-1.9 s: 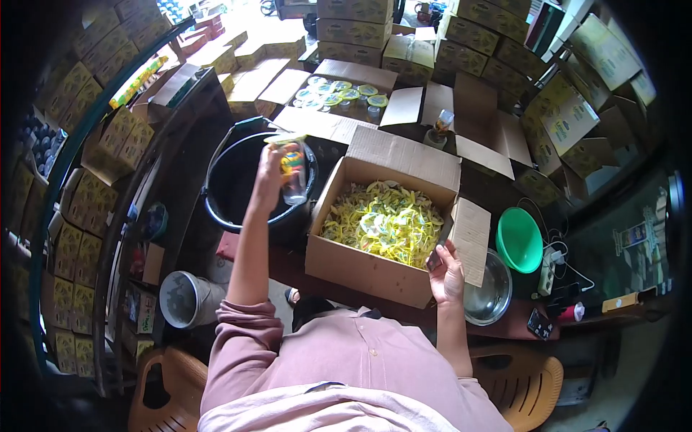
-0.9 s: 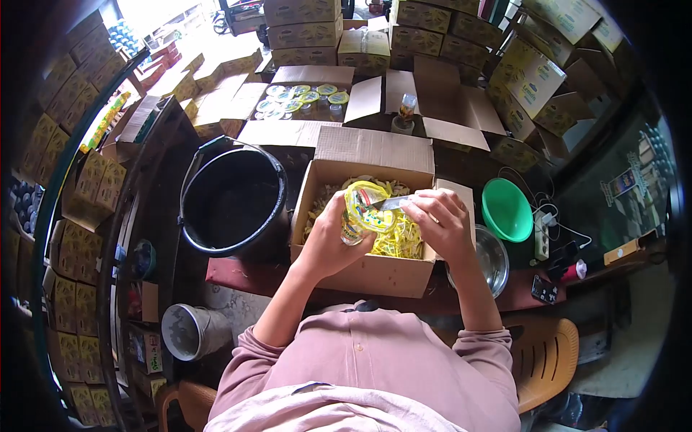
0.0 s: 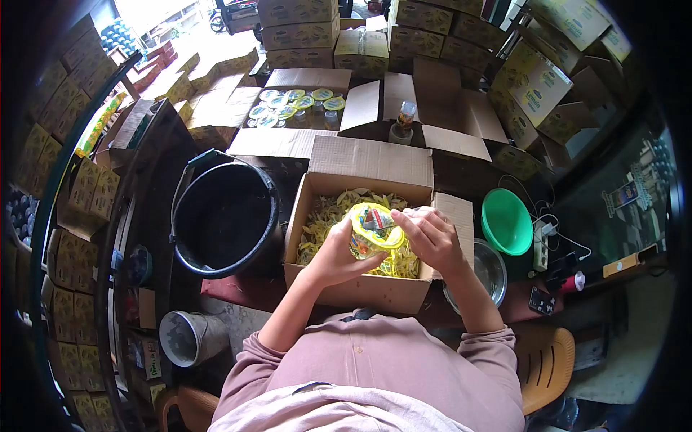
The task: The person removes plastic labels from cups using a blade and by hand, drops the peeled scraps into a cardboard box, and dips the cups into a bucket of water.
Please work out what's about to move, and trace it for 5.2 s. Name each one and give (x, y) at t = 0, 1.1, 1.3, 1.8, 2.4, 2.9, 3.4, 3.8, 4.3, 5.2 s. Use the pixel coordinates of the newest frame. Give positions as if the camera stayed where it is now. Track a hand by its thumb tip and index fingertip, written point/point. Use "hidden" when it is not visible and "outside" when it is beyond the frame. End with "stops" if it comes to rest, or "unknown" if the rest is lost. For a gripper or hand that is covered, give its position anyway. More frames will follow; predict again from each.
clear plastic cup with yellow rim: (373, 229) (377, 225) (379, 231) (375, 242) (375, 228) (380, 222) (376, 240) (372, 255) (371, 250) (359, 194)
small metal blade: (387, 221) (395, 218) (390, 222) (394, 229) (395, 206) (396, 207) (389, 209) (383, 211) (387, 205) (403, 203)
left hand: (384, 256)/(377, 217) (377, 249)/(376, 207) (387, 254)/(379, 211) (383, 265)/(392, 232) (379, 246)/(386, 213) (387, 241)/(375, 204) (390, 259)/(393, 224) (375, 266)/(390, 261) (352, 240)/(390, 260) (362, 224)/(358, 177)
right hand: (406, 231)/(395, 212) (409, 217)/(404, 197) (409, 222)/(400, 196) (405, 225)/(397, 202) (401, 213)/(397, 189) (410, 210)/(402, 185) (407, 223)/(398, 196) (392, 225)/(389, 202) (388, 223)/(385, 213) (430, 231)/(419, 217)

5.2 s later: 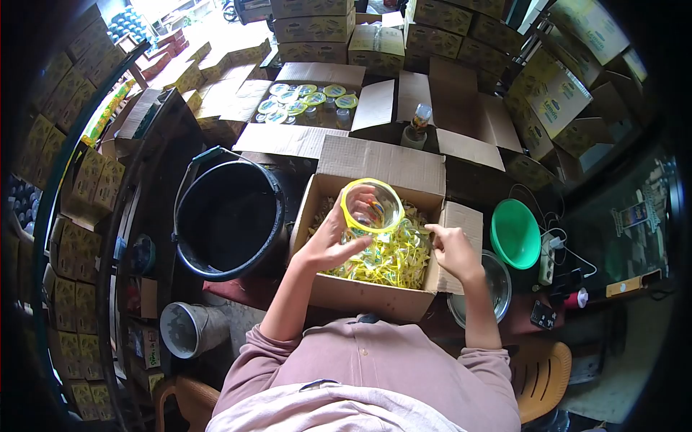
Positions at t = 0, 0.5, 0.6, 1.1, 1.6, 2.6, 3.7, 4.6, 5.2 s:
clear plastic cup with yellow rim: (370, 208) (362, 213) (360, 213) (365, 230) (363, 238) (368, 243) (374, 227) (382, 243) (380, 246)
small metal blade: (414, 219) (423, 218) (421, 222) (411, 228) (407, 235) (404, 230) (415, 229) stops
left hand: (371, 241)/(369, 190) (381, 236)/(354, 191) (381, 236)/(359, 191) (388, 256)/(366, 207) (382, 258)/(365, 215) (383, 264)/(373, 220) (383, 257)/(377, 206) (381, 268)/(384, 220) (382, 275)/(388, 225)
right hand: (439, 245)/(429, 230) (419, 232)/(425, 218) (413, 233)/(420, 223) (404, 241)/(412, 230) (400, 249)/(407, 238) (401, 247)/(404, 234) (411, 240)/(418, 227) stops

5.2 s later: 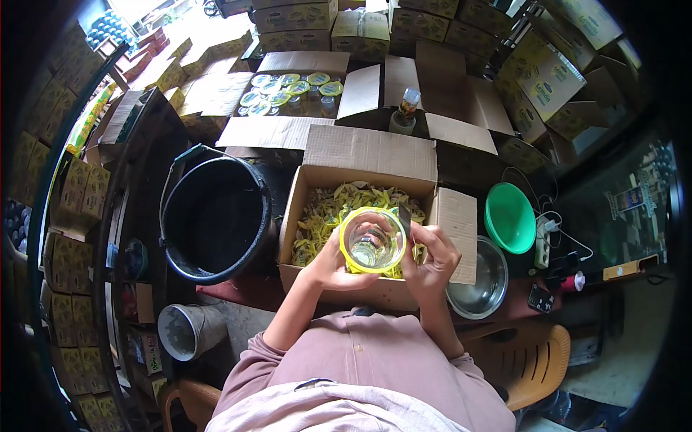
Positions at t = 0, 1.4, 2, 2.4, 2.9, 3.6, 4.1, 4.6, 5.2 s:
clear plastic cup with yellow rim: (372, 241) (371, 228) (373, 235) (377, 237) (378, 241) (378, 244) (361, 227) (353, 217) (363, 229)
small metal blade: (404, 220) (407, 230) (409, 225) (413, 221) (413, 225) (413, 221) (412, 232) (395, 243) (409, 232)
left hand: (376, 272)/(379, 219) (387, 258)/(372, 208) (382, 267)/(375, 214) (383, 267)/(380, 216) (380, 269)/(382, 220) (391, 273)/(389, 221) (375, 258)/(366, 205) (361, 244)/(352, 192) (383, 261)/(362, 202)
right hand: (404, 238)/(408, 223) (402, 246)/(409, 231) (408, 240)/(410, 226) (409, 238)/(417, 226) (412, 244)/(415, 227) (410, 240)/(414, 224) (406, 247)/(415, 238) (403, 251)/(419, 203) (404, 246)/(412, 237)

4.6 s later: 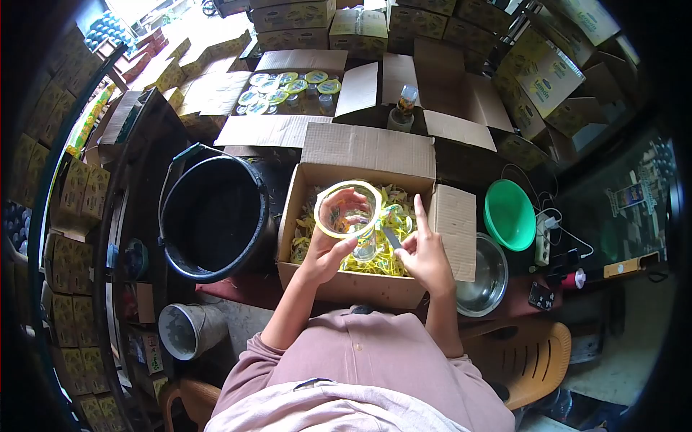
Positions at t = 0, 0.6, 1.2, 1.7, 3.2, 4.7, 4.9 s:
clear plastic cup with yellow rim: (349, 214) (359, 225) (368, 232) (373, 236) (370, 236) stops
small metal blade: (393, 240) (405, 228) (408, 225) (410, 220) (413, 219) (406, 226) (406, 229)
left hand: (358, 240)/(348, 189) (380, 257)/(357, 198) (378, 261)/(364, 208) (379, 262)/(374, 214) (380, 273)/(374, 210) (385, 260)/(367, 204) (388, 261)/(368, 205)
right hand: (401, 248)/(417, 199) (400, 242)/(408, 233) (402, 241)/(410, 230) (406, 238)/(411, 227) (407, 240)/(416, 228) (402, 238)/(410, 230) (401, 243)/(409, 234)

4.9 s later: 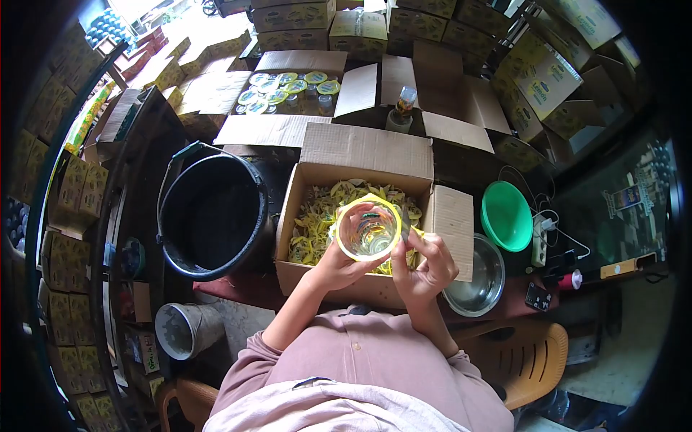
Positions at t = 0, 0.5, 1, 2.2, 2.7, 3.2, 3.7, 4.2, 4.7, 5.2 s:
left hand: (387, 259)/(367, 203) (382, 264)/(370, 208) (384, 265)/(371, 206) (383, 276)/(375, 214) (384, 263)/(365, 201) stops

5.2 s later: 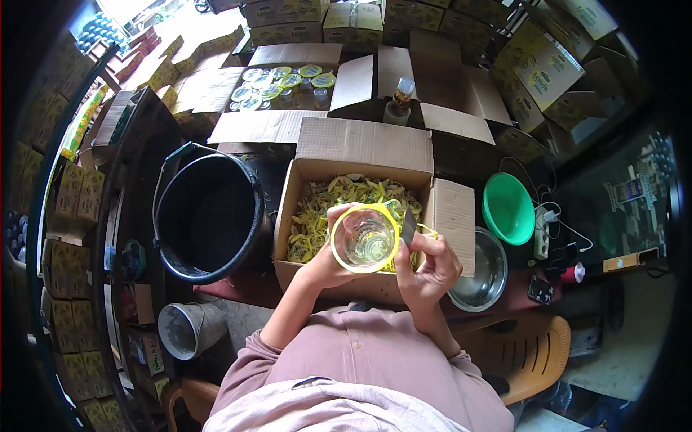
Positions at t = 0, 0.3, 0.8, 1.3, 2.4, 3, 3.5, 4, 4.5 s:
left hand: (382, 268)/(369, 213) (378, 269)/(374, 218) (378, 264)/(363, 204) (378, 273)/(370, 211) (378, 282)/(381, 225) (376, 282)/(378, 222) (368, 279)/(373, 218) (368, 261)/(364, 203) (376, 270)/(376, 214)
right hand: (400, 244)/(410, 237) (401, 242)/(409, 239) (402, 239)/(408, 234) (402, 242)/(410, 234) (403, 244)/(408, 237) (404, 246)/(412, 239) (413, 236)/(421, 228) (397, 245)/(403, 235) (401, 240)/(408, 233)

